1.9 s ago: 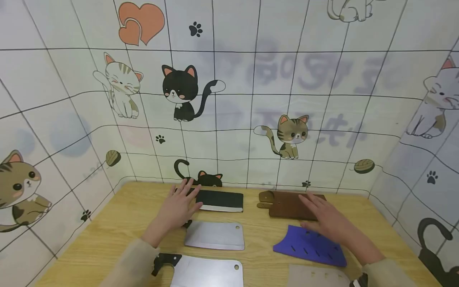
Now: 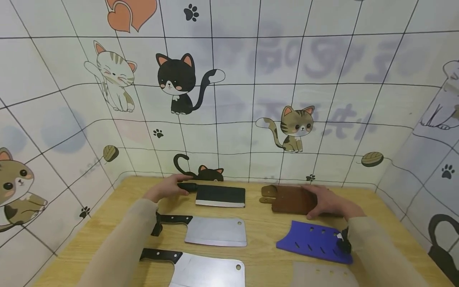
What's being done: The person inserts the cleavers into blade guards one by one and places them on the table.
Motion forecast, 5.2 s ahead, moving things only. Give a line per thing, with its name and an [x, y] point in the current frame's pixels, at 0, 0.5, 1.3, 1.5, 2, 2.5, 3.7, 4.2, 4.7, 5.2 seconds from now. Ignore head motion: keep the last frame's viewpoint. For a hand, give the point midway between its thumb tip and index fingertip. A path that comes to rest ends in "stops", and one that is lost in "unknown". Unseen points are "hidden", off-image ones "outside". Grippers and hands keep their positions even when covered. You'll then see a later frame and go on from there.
black-bladed cleaver: [213, 195] [213, 194] [213, 194] [214, 194] [217, 194] [223, 194] [234, 194] [235, 193] [234, 191] [232, 187]
brown leather sheath: [297, 200] [297, 200] [295, 202] [293, 202] [290, 201] [286, 200] [275, 200] [270, 198] [266, 196] [263, 195]
left hand: [194, 186] [193, 189] [192, 189] [191, 188] [195, 188] [200, 186] [216, 187] [222, 187] [225, 185] [230, 185]
right hand: [306, 203] [306, 204] [305, 205] [302, 204] [299, 204] [293, 202] [280, 200] [277, 198] [272, 196] [269, 196]

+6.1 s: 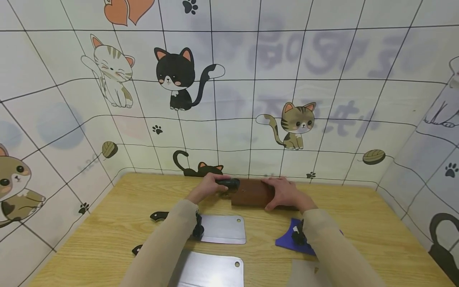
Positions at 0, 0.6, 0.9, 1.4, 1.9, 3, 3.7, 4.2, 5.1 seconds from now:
steel cleaver with black handle: [216, 228] [216, 228] [216, 228] [216, 228] [216, 228] [206, 229] [207, 230] [206, 230] [220, 210]
blue plastic blade guard: [292, 239] [292, 239] [292, 239] [292, 239] [292, 239] [318, 254] [319, 253] [316, 252] [308, 248]
left hand: [232, 184] [217, 185] [204, 181] [175, 194] [169, 205] [174, 217] [173, 222] [173, 219] [186, 206]
right hand: [266, 194] [273, 194] [288, 196] [313, 213] [320, 235] [320, 241] [319, 241] [318, 238] [309, 229]

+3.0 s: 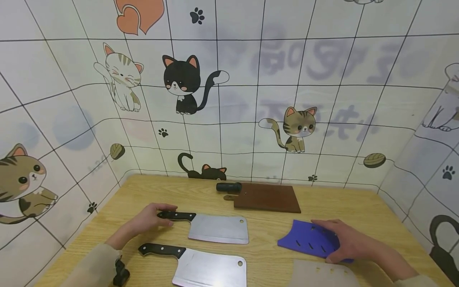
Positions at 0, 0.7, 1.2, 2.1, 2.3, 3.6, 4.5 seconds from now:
steel cleaver with black handle: [211, 227] [212, 228] [211, 228] [224, 208] [229, 207] [229, 205] [224, 219]
blue plastic blade guard: [315, 240] [316, 240] [313, 238] [304, 231] [298, 230] [284, 223] [279, 221]
left hand: [179, 217] [178, 221] [178, 218] [191, 206] [194, 205] [196, 205] [191, 214]
right hand: [321, 242] [321, 241] [320, 238] [311, 230] [306, 229] [296, 226] [299, 229]

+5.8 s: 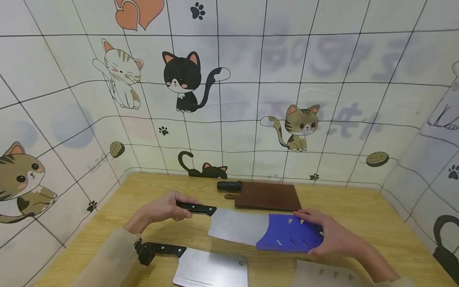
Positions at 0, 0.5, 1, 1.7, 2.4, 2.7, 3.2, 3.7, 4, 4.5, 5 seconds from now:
steel cleaver with black handle: [232, 225] [231, 228] [235, 221] [238, 221] [240, 228] [244, 222] [242, 223] [241, 224] stops
blue plastic blade guard: [293, 234] [290, 237] [289, 226] [286, 225] [286, 235] [287, 227] [284, 228] [278, 229] stops
left hand: [199, 212] [201, 213] [202, 212] [207, 211] [210, 215] [216, 214] [214, 214] [216, 216] stops
right hand: [302, 234] [300, 235] [298, 227] [296, 226] [296, 234] [297, 227] [293, 227] [289, 229] [290, 230] stops

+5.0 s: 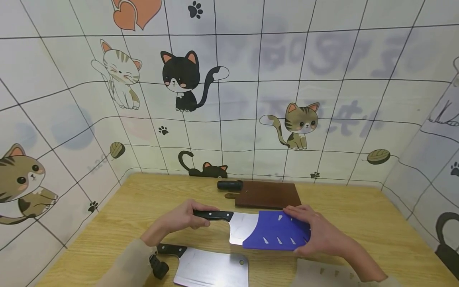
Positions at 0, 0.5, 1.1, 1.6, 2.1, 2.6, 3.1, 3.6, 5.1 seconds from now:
steel cleaver with black handle: [242, 226] [243, 225] [248, 220] stops
left hand: [217, 219] [218, 218] [229, 217] [230, 216] [230, 218] [224, 220] [225, 219] [225, 218] [168, 247]

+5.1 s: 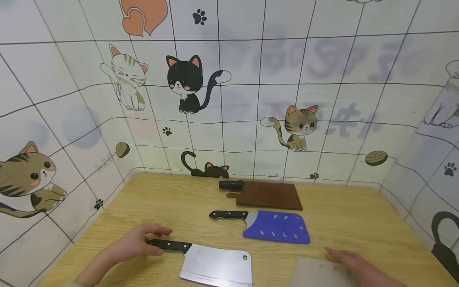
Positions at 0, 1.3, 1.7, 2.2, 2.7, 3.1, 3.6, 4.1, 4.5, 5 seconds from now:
large steel cleaver with black handle: [209, 263] [208, 273] [209, 277] [220, 243] [228, 221] [231, 224] [233, 223] [234, 223] [230, 227] [223, 242]
translucent white blade guard: [323, 273] [322, 272] [317, 268] [306, 252] [301, 250] [301, 253] [300, 251] [297, 247] [296, 245] [294, 252]
left hand: [171, 242] [171, 255] [173, 261] [182, 234] [190, 219] [193, 221] [194, 222] [196, 222] [192, 223] [187, 226]

